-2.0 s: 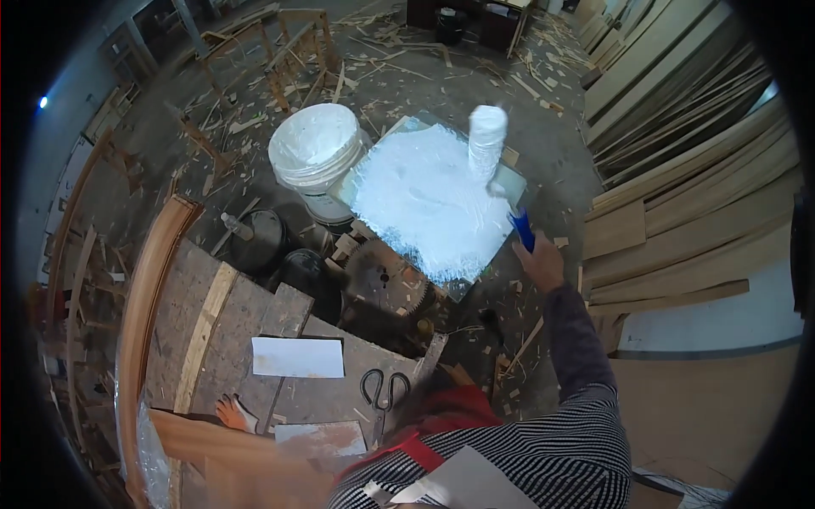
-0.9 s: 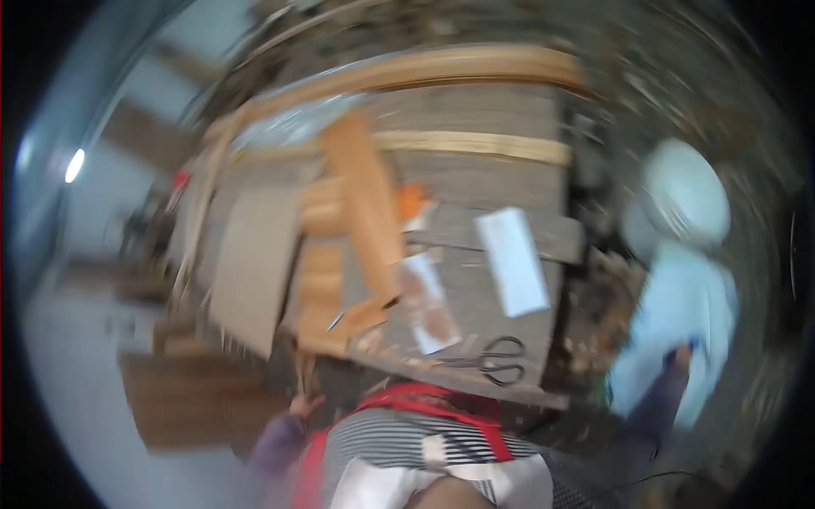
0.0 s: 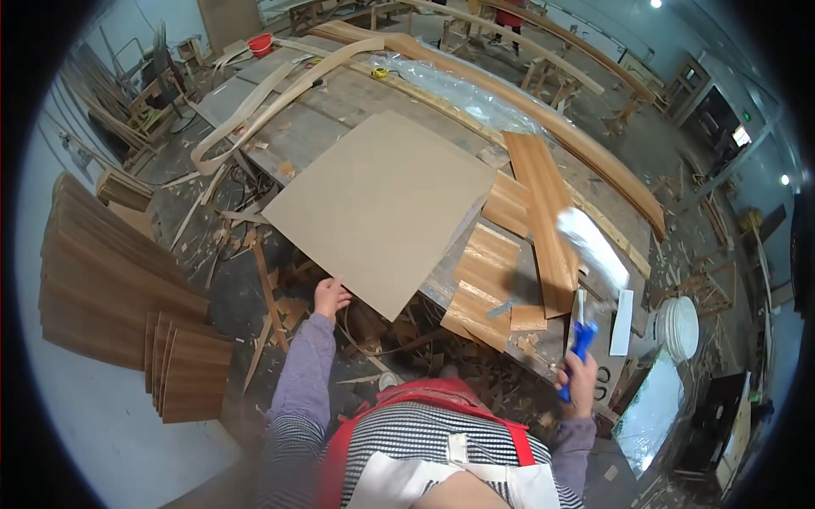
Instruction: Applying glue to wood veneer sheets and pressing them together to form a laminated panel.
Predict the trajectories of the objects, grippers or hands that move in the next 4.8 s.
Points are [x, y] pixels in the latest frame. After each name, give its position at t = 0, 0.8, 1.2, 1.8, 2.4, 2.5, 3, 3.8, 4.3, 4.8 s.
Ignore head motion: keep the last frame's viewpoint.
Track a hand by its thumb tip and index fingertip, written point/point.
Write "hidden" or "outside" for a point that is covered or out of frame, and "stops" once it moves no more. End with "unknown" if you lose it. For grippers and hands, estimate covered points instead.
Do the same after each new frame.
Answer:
paint roller with blue handle: [590, 280] [392, 153] [376, 200] [562, 93] [526, 130] [461, 151] [418, 206] [316, 241] [343, 151] [353, 127]
square fiberboard panel: [382, 207] [370, 208] [376, 198] [425, 126] [392, 151] [373, 178] [367, 210] [368, 202] [359, 194] [361, 202]
left hand: [339, 277]/[336, 279] [332, 287]/[326, 284] [304, 255]/[319, 234] [335, 81]/[344, 74] [316, 128]/[335, 126] [295, 193]/[317, 191] [293, 269]/[311, 257] [280, 236]/[279, 239] stops
right hand: [570, 354]/[572, 357] [386, 177]/[386, 187] [355, 251]/[356, 262] [378, 275]/[411, 267] [384, 274]/[412, 274] [369, 270]/[389, 272] [387, 243]/[382, 253] [301, 280]/[290, 296] [334, 176]/[320, 195] [349, 144]/[339, 160]

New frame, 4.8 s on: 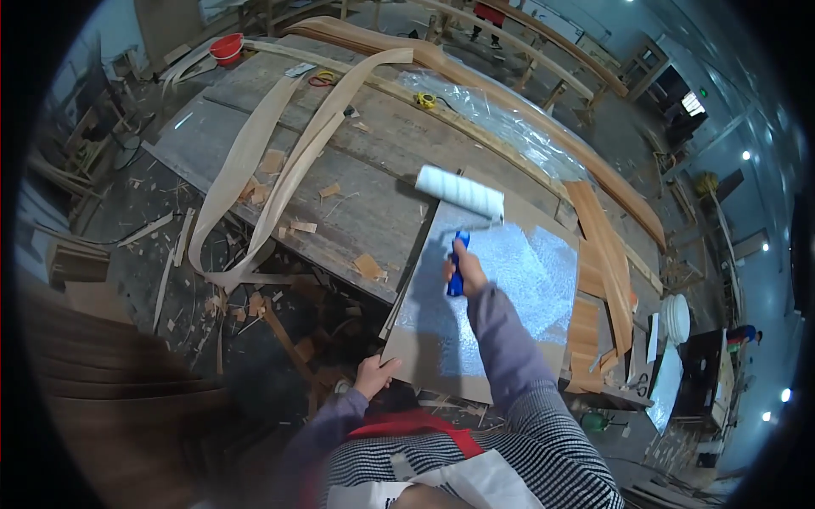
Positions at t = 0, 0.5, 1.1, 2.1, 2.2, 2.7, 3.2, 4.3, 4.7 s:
paint roller with blue handle: [460, 214] [491, 370] [515, 252] [546, 266] [561, 274] [530, 389] [486, 300] [426, 384] [421, 379]
square fiberboard panel: [486, 305] [490, 304] [477, 307] [461, 313] [462, 312] [479, 317] [486, 323] [475, 326] [472, 327]
left hand: [399, 362]/[394, 367] [396, 369]/[393, 367] [383, 371]/[378, 351] [365, 371]/[361, 354] [365, 367]/[362, 351] [366, 360]/[363, 347] [380, 359]/[379, 350] [337, 369]/[364, 377] [330, 365]/[365, 374]
right hand: [457, 237]/[452, 261] [500, 415]/[491, 429] [557, 283]/[559, 279] [582, 293]/[581, 288] [595, 304]/[595, 299] [520, 449]/[534, 442] [485, 349]/[498, 344] [436, 442]/[437, 434] [456, 434]/[457, 416]

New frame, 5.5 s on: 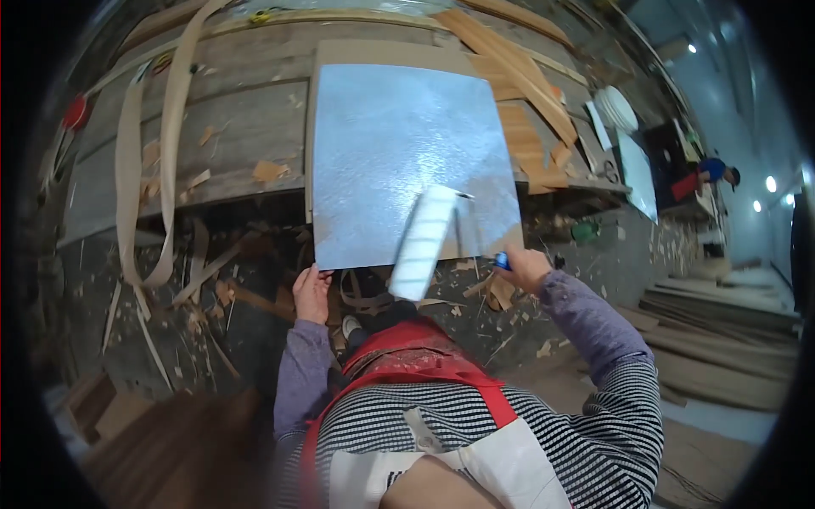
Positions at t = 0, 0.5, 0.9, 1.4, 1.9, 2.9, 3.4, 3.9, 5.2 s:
paint roller with blue handle: [442, 244] [505, 231] [483, 91] [497, 217] [404, 106] [347, 177] [373, 250] [457, 235] [480, 135]
square fiberboard panel: [411, 165] [416, 160] [411, 165] [416, 148] [407, 145] [381, 156] [383, 163] [388, 154] [405, 152]
left hand: [313, 266]/[321, 266] [314, 260]/[319, 259] [314, 270]/[320, 268] [314, 267]/[328, 264] [319, 265]/[335, 262] [314, 274]/[323, 272] [289, 276]/[321, 264] [298, 266]/[321, 261] [306, 270]/[313, 265]
right hand: [497, 272]/[510, 255] [522, 282]/[535, 282] [487, 122]/[497, 126] [523, 277]/[529, 268] [419, 144]/[426, 152] [379, 228]/[386, 231] [427, 295]/[432, 295] [518, 250]/[508, 228] [496, 175]/[510, 175]

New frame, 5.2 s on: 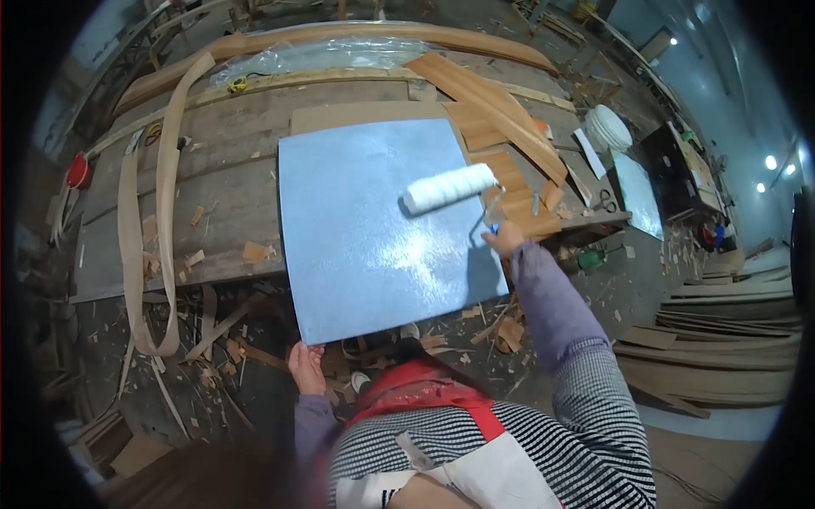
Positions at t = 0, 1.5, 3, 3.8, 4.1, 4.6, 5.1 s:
paint roller with blue handle: [461, 196] [387, 276] [373, 305] [584, 353] [570, 385] [617, 335] [647, 210]
square fiberboard panel: [385, 227] [354, 226] [367, 229] [391, 207] stops
long wood veneer sheet: [497, 108] [497, 108] [497, 108] [497, 108] [497, 108] [500, 125] [558, 140]
left hand: [301, 345]/[307, 340] [298, 355]/[300, 343] [257, 367]/[283, 343] [524, 264]/[518, 271] [490, 179]/[494, 187] [507, 155]/[508, 157] [565, 181]/[563, 184]
right hand: [481, 236]/[496, 233] [416, 330]/[419, 320] [446, 309]/[434, 290] [577, 363]/[576, 369] [563, 395]/[562, 400] [617, 349]/[615, 351] [648, 228]/[653, 223]

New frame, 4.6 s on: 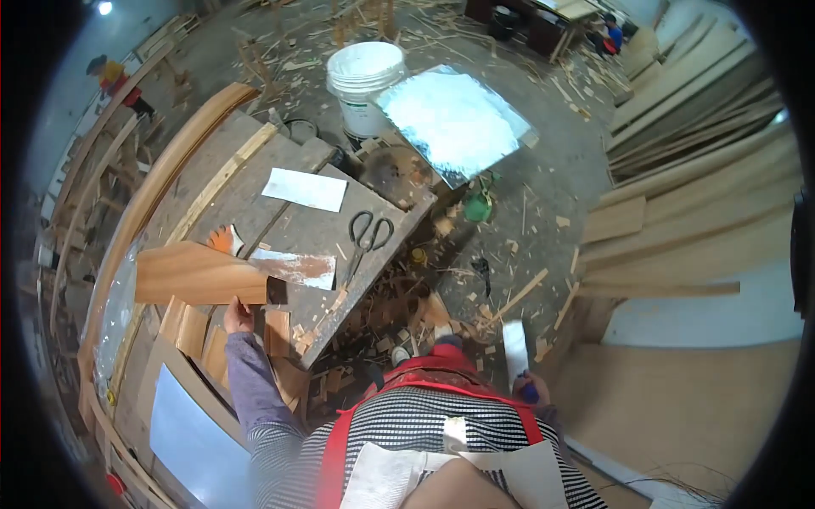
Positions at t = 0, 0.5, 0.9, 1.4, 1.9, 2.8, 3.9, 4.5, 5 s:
paint roller with blue handle: [518, 356] [469, 134] [452, 120] stops
long wood veneer sheet: [204, 276] [214, 284] [211, 287] [186, 292] [219, 305] [197, 299] [206, 290] [207, 290] [216, 289]
left hand: [232, 296]/[236, 296] [266, 308]/[267, 313] [267, 304]/[269, 308] [207, 294]/[213, 299] [296, 317]/[305, 336] [282, 299]/[287, 298] [282, 284]/[286, 289] [285, 288]/[291, 289] [289, 280]/[292, 284]
right hand: [529, 371]/[525, 378] [476, 174]/[480, 159] [328, 276]/[328, 284] [256, 245]/[249, 256] [322, 244]/[321, 230] [287, 295]/[290, 291] [287, 294]/[291, 295] [294, 290]/[293, 289] [290, 302]/[272, 277]

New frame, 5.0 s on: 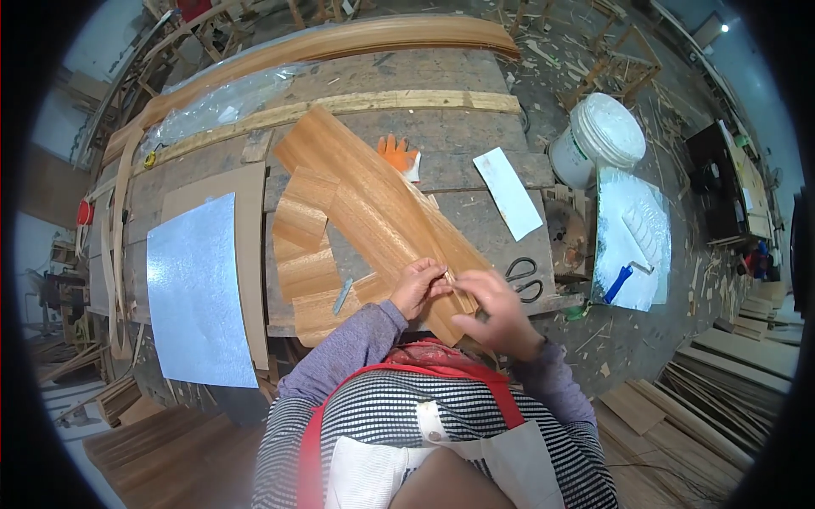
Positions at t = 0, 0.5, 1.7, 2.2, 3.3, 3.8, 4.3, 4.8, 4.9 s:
long wood veneer sheet: [376, 214] [382, 215] [460, 233] [450, 197] [186, 244] [208, 241] [210, 239] stops
left hand: [442, 265]/[442, 271] [440, 250]/[438, 255] [420, 236]/[449, 277] [322, 137]/[335, 132] [150, 285]/[152, 286] [165, 278]/[166, 280] [167, 275]/[170, 279] [157, 257]/[142, 264] [184, 236]/[167, 231]
right hand: [457, 317]/[462, 282] [476, 313]/[490, 273] [651, 300]/[655, 266] [668, 294]/[680, 270] [257, 187]/[256, 181] [259, 186]/[257, 181] [271, 189]/[271, 183] [276, 190]/[276, 185] [281, 193]/[282, 188]

